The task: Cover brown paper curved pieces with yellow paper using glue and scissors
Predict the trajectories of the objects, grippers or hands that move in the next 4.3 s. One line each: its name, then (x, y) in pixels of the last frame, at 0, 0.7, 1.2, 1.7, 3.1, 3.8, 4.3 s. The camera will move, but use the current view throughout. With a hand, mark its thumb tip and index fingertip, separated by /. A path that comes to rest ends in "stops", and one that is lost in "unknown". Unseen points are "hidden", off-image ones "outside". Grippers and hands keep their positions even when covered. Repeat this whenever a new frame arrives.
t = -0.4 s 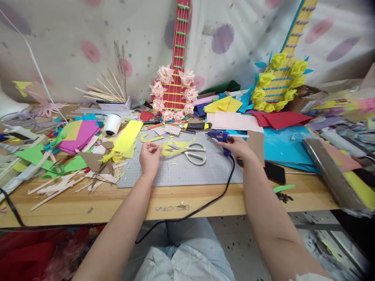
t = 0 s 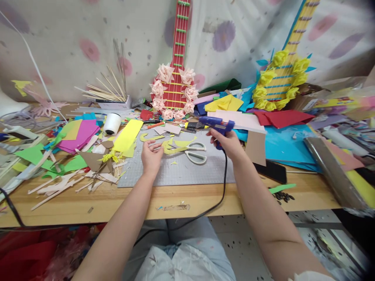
blue hot glue gun: (216, 124) (184, 144) (184, 143) (185, 143) (185, 141) (206, 128) hidden
left hand: (164, 147)/(155, 143) (162, 147)/(150, 144) (162, 147)/(150, 144) (161, 146)/(150, 144) (162, 146)/(151, 144) (159, 146)/(148, 145) (156, 144)/(145, 144)
right hand: (211, 130)/(208, 134) (179, 149)/(184, 155) (179, 149)/(184, 155) (180, 149)/(185, 155) (181, 147)/(185, 154) (201, 133)/(201, 140) unknown

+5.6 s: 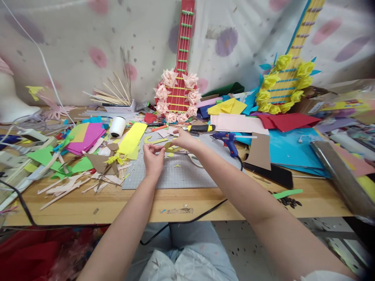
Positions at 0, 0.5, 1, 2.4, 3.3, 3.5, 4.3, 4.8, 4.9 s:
white-handled scissors: (192, 157) (192, 157) (192, 157) (192, 157) (192, 157) (192, 157) (192, 157) (196, 153) (202, 150)
curved brown piece with yellow paper: (166, 145) (167, 145) (171, 147) (169, 148) (169, 148) (169, 148) (170, 150) (168, 152) (168, 153)
left hand: (165, 148)/(154, 147) (163, 148)/(158, 147) (168, 150)/(167, 148) (173, 152)/(164, 145) (171, 150)/(162, 146) stops
right hand: (169, 146)/(173, 134) (168, 141)/(174, 139) (176, 146)/(176, 142) (168, 149)/(169, 142) (172, 147)/(173, 142) (175, 144)/(178, 141) (219, 152)/(222, 155) (205, 159)/(203, 154) (210, 157)/(207, 154)

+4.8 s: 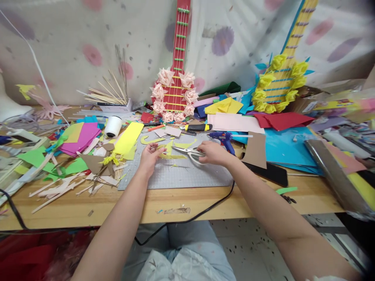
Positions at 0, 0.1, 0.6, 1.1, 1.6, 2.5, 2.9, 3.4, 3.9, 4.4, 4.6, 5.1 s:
curved brown piece with yellow paper: (165, 152) (165, 153) (168, 155) (168, 155) (169, 157) (168, 157) (169, 158) (170, 162) (170, 163) (170, 163) (170, 164) (168, 158)
left hand: (166, 148)/(157, 145) (166, 148)/(158, 145) (168, 151)/(160, 145) (168, 151)/(161, 146) (169, 152)/(162, 145) (171, 153)/(162, 145) (171, 153)/(162, 145) (172, 154)/(164, 145) (173, 156)/(165, 145) (173, 156)/(165, 145) (173, 156)/(165, 145) (165, 149)/(157, 144)
right hand: (202, 158)/(200, 154) (207, 156)/(204, 153) (186, 163)/(192, 154) (187, 164)/(191, 155) (187, 162)/(193, 154) (188, 162)/(194, 155) (189, 162)/(195, 156) (191, 161)/(196, 155) (191, 162)/(199, 156) (191, 162)/(197, 157) (191, 162)/(198, 157) (187, 154)/(195, 154)

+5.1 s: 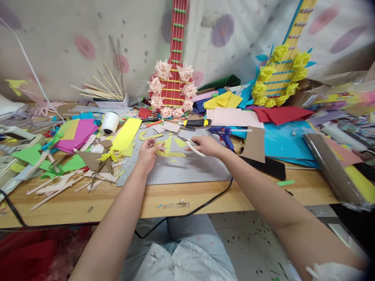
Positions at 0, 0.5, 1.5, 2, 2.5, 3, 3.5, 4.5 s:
white-handled scissors: (190, 144) (194, 138) (198, 138) (191, 143) (195, 144) (200, 141) (195, 149) (194, 149)
curved brown piece with yellow paper: (166, 154) (169, 150) (167, 149) (161, 147) stops
left hand: (163, 145)/(154, 140) (163, 142)/(154, 142) (176, 152)/(169, 139) (168, 148)/(163, 141) (168, 147)/(157, 141) stops
right hand: (185, 150)/(193, 149) (182, 148)/(189, 143) (185, 147)/(191, 144) (194, 147)/(196, 143) (197, 147)/(198, 147) (197, 150)/(203, 145) (197, 159)/(204, 152) (196, 158)/(204, 152)

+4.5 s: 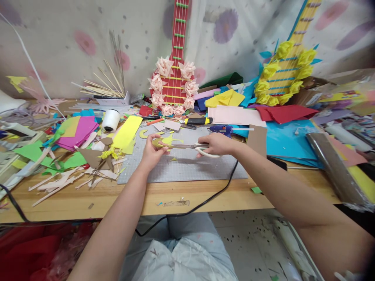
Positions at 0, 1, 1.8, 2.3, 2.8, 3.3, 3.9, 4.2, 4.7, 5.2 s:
white-handled scissors: (195, 147) (194, 146) (193, 145) (193, 145) (196, 143) (194, 144) (193, 144) (195, 137) (193, 140) (198, 140)
curved brown piece with yellow paper: (160, 144) (159, 143) (159, 143) (159, 143) (161, 143) (160, 142) (160, 143) (159, 143) (169, 152) (171, 146)
left hand: (169, 148)/(160, 138) (169, 147)/(157, 138) (169, 146)/(156, 139) (169, 147)/(157, 139) (170, 147)/(159, 138) (170, 147)/(159, 138) (170, 147)/(159, 139) (168, 145)/(157, 139) (169, 146)/(171, 144) (161, 141)/(159, 134)
right hand: (197, 157)/(205, 150) (194, 155)/(204, 150) (193, 155)/(203, 150) (194, 154)/(203, 149) (196, 153)/(204, 148) (194, 153)/(202, 146) (194, 152)/(203, 145) (192, 142)/(202, 141) (191, 137)/(192, 135) (181, 135)/(185, 129)

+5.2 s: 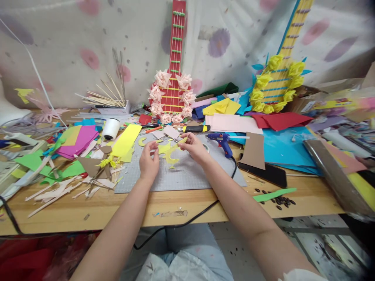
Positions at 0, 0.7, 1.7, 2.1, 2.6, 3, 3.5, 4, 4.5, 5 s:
blue hot glue gun: (220, 138) (220, 138) (195, 140) (185, 140) (184, 144) (182, 145) (180, 147) (180, 148) (182, 144) (184, 142)
white-handled scissors: (196, 148) (204, 149) stops
curved brown piece with yellow paper: (169, 155) (171, 148) (158, 147) stops
left hand: (160, 149)/(157, 143) (172, 153)/(170, 148) (159, 150)/(158, 151) (158, 150)/(159, 148) (159, 149)/(158, 147) (159, 150)/(158, 146) (158, 151)/(158, 146) (159, 151)/(158, 146) stops

